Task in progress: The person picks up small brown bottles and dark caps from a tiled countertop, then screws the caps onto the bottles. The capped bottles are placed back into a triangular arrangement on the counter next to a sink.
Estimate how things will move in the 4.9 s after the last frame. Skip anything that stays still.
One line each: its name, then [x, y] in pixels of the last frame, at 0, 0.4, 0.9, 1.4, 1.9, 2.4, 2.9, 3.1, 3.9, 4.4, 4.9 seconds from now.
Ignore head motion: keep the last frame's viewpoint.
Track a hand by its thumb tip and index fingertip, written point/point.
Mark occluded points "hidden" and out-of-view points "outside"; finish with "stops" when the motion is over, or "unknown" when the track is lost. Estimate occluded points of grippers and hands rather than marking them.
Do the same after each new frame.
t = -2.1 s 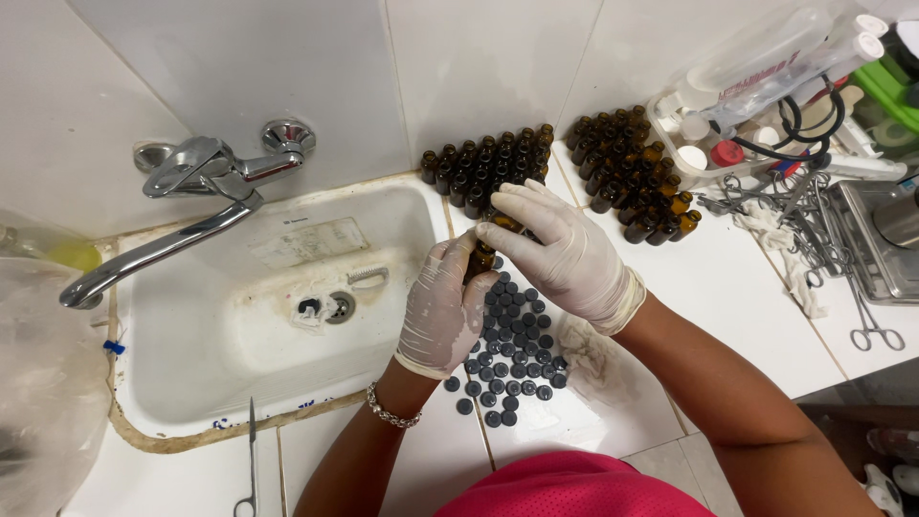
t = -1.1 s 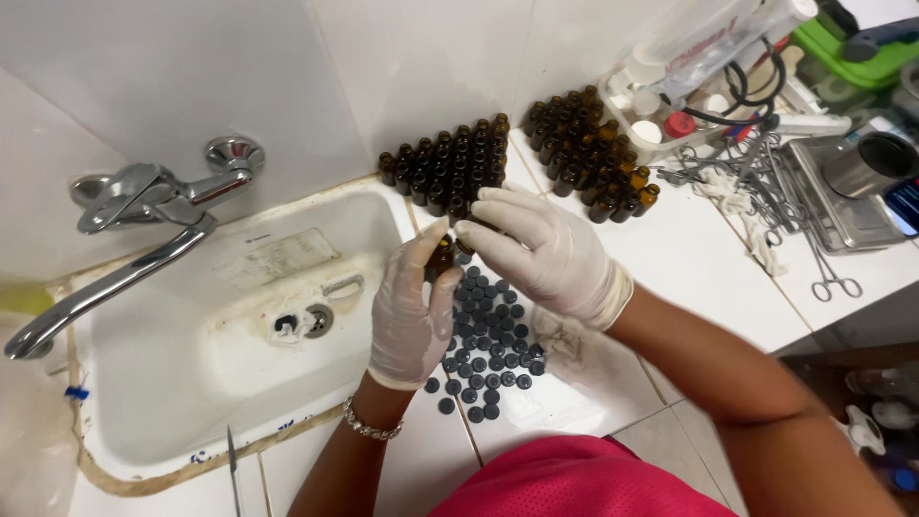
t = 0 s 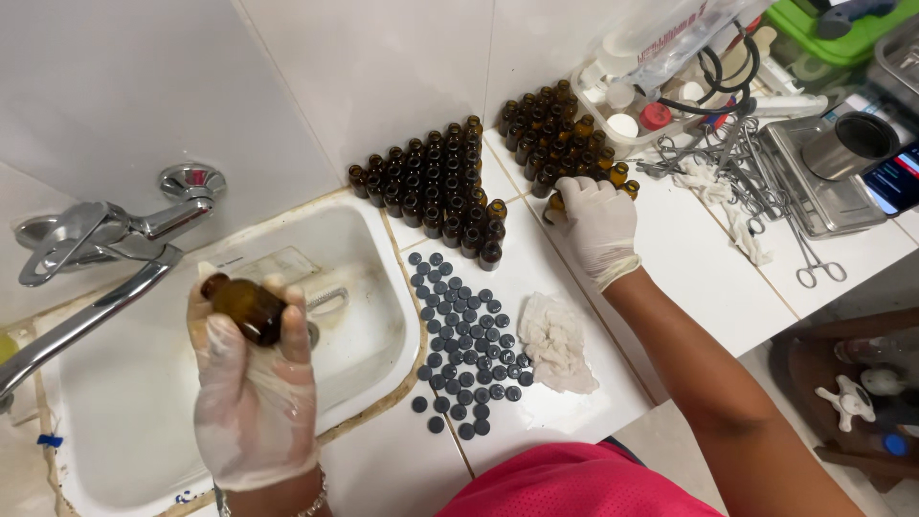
small brown glass bottle: [247, 307] [298, 338] [256, 326] [254, 320] [254, 322] [292, 320] [293, 345] [245, 340] [269, 343] [261, 304] [329, 271]
small brown glass bottle: [495, 213] [495, 213] [495, 213] [495, 213] [508, 211] [545, 321] [555, 318] [547, 270] [505, 206] [546, 283] [532, 287]
crumpled white cloth: [556, 343] [556, 343] [556, 343] [556, 343] [556, 343] [549, 352] [546, 333] [541, 290] [499, 188] [536, 263] [546, 269]
left hand: [232, 336]/[201, 291] [275, 366]/[249, 311] [238, 345]/[214, 295] [249, 343]/[227, 290] [237, 359]/[217, 305] [263, 339]/[240, 289] [270, 371]/[229, 320] [243, 381]/[173, 336] [260, 373]/[205, 324] [262, 332]/[214, 292] [309, 269]/[303, 247]
right hand: [551, 211]/[567, 196] [561, 224]/[585, 188] [561, 206]/[576, 191] [529, 220]/[534, 199] [518, 217]/[510, 208] [555, 316]/[540, 318] [541, 338]/[544, 326] [538, 274]/[539, 276] [500, 212]/[491, 197] [535, 261]/[529, 277] [521, 303]/[531, 278]

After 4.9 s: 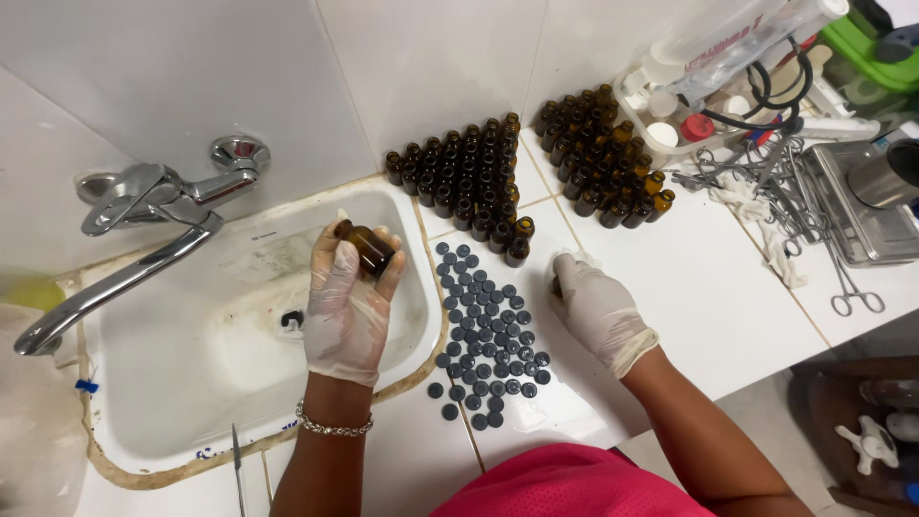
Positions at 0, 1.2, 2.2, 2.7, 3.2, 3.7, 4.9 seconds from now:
small brown glass bottle: [366, 248] [372, 258] [398, 252] [378, 238] [397, 245] [453, 257] [586, 215]
small brown glass bottle: [557, 286] [426, 268] [439, 270] [443, 274] [456, 283] [508, 286] [759, 257]
crumpled white cloth: [573, 269] [583, 292] stops
left hand: [348, 245]/[343, 222] [385, 266]/[397, 237] [403, 259]/[418, 242] [425, 275]/[424, 258] [439, 285]/[438, 268] [464, 271]/[446, 228] [588, 232]/[577, 208]
right hand: [546, 300]/[558, 276] [417, 290]/[415, 242] [416, 284]/[413, 242] [423, 289]/[423, 252] [422, 295]/[428, 246] [493, 298]/[497, 258] [751, 266]/[786, 244]

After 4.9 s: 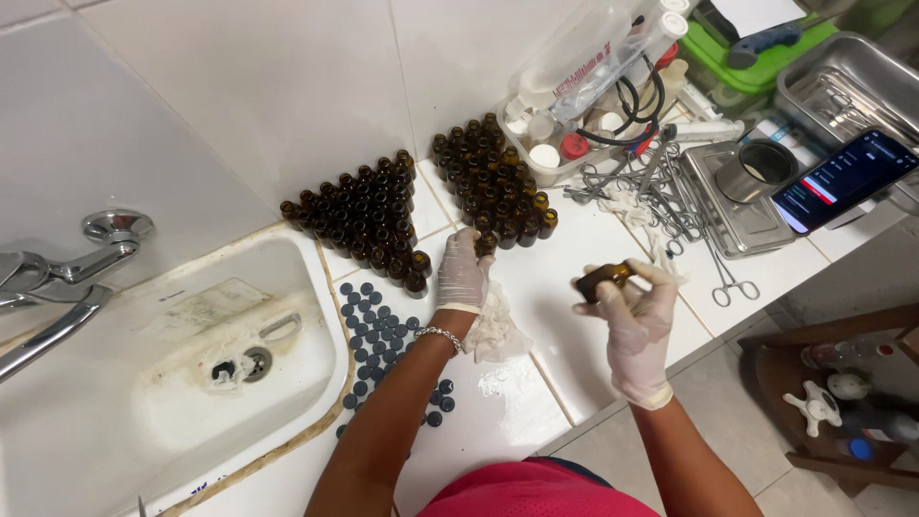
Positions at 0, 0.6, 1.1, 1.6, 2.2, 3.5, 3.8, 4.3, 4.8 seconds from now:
small brown glass bottle: [603, 280] [596, 271] [562, 278] [520, 300] [524, 289] [523, 289] [492, 293] [374, 315] [317, 308]
small brown glass bottle: [419, 263] [419, 263] [419, 263] [419, 263] hidden [449, 322] [418, 346] [340, 352] [301, 332]
left hand: [492, 258]/[478, 236] [498, 245]/[443, 210] [505, 257]/[458, 207] [397, 255]/[396, 239] [422, 257]/[418, 262] [458, 332]/[450, 301] [431, 355]/[417, 322] [356, 359]/[342, 318] [317, 342]/[300, 304]
right hand: [596, 290]/[626, 265] [585, 282]/[615, 256] [554, 288]/[585, 257] [524, 292]/[551, 262] [516, 302]/[542, 271] [519, 301]/[546, 272] [482, 310]/[508, 279] [364, 332]/[367, 300] [323, 311]/[301, 295]

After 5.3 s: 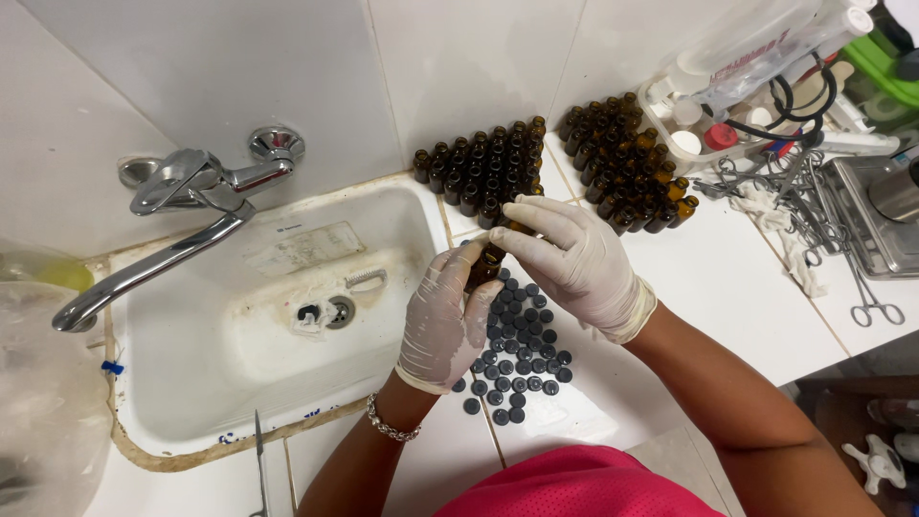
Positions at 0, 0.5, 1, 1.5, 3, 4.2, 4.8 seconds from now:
small brown glass bottle: [517, 230] [513, 228] [513, 228] [509, 231] [633, 137] [554, 124] [558, 124]
small brown glass bottle: [485, 266] [482, 267] [482, 267] [480, 269] [350, 237] [326, 271] [316, 313]
left hand: [500, 278]/[484, 237] [496, 276]/[481, 238] [496, 277]/[483, 236] [496, 276]/[483, 233] [326, 240]/[324, 205] [308, 286]/[293, 245] [287, 306]/[278, 258]
right hand: [512, 239]/[495, 235] [513, 237]/[492, 235] [516, 235]/[491, 238] [510, 234]/[485, 239] [619, 149]/[631, 119] [553, 142]/[567, 108] [577, 121]/[580, 107]

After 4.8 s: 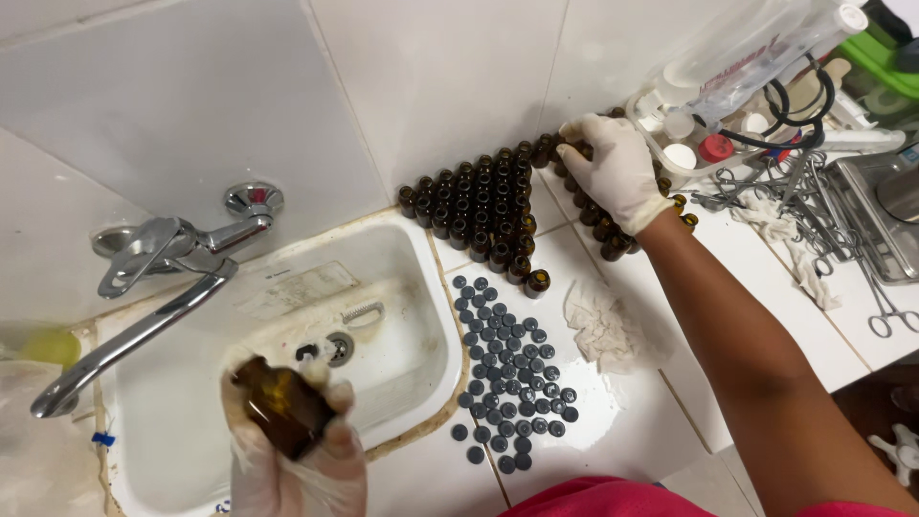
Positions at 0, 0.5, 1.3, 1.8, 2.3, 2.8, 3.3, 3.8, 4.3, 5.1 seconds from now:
small brown glass bottle: [284, 406] [377, 345] [361, 356] [409, 289] [417, 288] [418, 291] [426, 294] [415, 280] [433, 289] [523, 257]
small brown glass bottle: [536, 283] [534, 283] [545, 290] [493, 304] [460, 301] [463, 308] [466, 308] [478, 317] [487, 323] [610, 351]
left hand: [249, 410]/[239, 351] [366, 378]/[360, 328] [335, 369]/[325, 315] [433, 311]/[429, 284] [420, 305]/[434, 270] [421, 302]/[441, 283] [432, 297]/[452, 282] [458, 318]/[461, 301] [465, 333]/[468, 314] [546, 280]/[519, 229]
right hand: [561, 152]/[564, 137] [528, 308]/[536, 267] [535, 306]/[541, 265] [477, 325]/[483, 277] [451, 324]/[452, 277] [447, 327]/[444, 281] [449, 326]/[448, 281] [450, 330]/[449, 289] [447, 330]/[447, 288] [617, 343]/[629, 307]

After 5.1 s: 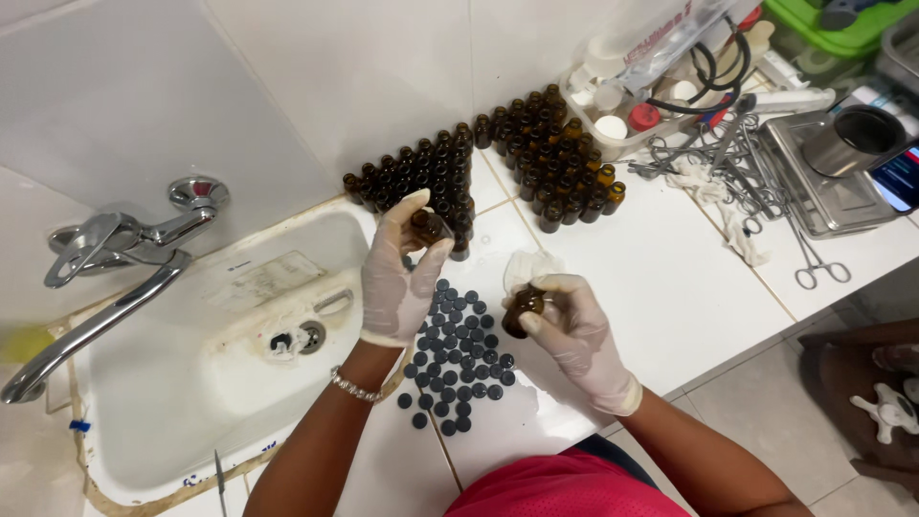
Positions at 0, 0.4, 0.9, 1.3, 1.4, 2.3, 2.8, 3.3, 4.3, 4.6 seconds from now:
small brown glass bottle: [429, 227] [491, 160] [481, 121] hidden hidden hidden hidden hidden hidden hidden
small brown glass bottle: [523, 310] [618, 256] [586, 273] [607, 265] [578, 291] [555, 284] [557, 295] [605, 275] [432, 317] [402, 299]
small brown glass bottle: [462, 134] hidden hidden hidden hidden hidden hidden [438, 129] [332, 308] [335, 316]
left hand: [453, 247]/[423, 200] [494, 175]/[492, 149] [477, 144]/[494, 142] [484, 134]/[496, 126] [482, 129]/[490, 125] [450, 133]/[451, 137] [468, 127]/[463, 133] [427, 134]/[407, 96] [343, 314]/[322, 285] [359, 323]/[325, 296]
right hand: [527, 302]/[541, 268] [609, 268]/[630, 246] [593, 282]/[614, 258] [608, 277]/[634, 255] [584, 296]/[607, 271] [557, 296]/[578, 270] [560, 304]/[581, 280] [583, 291]/[615, 268] [426, 321]/[444, 285] [390, 313]/[408, 279]

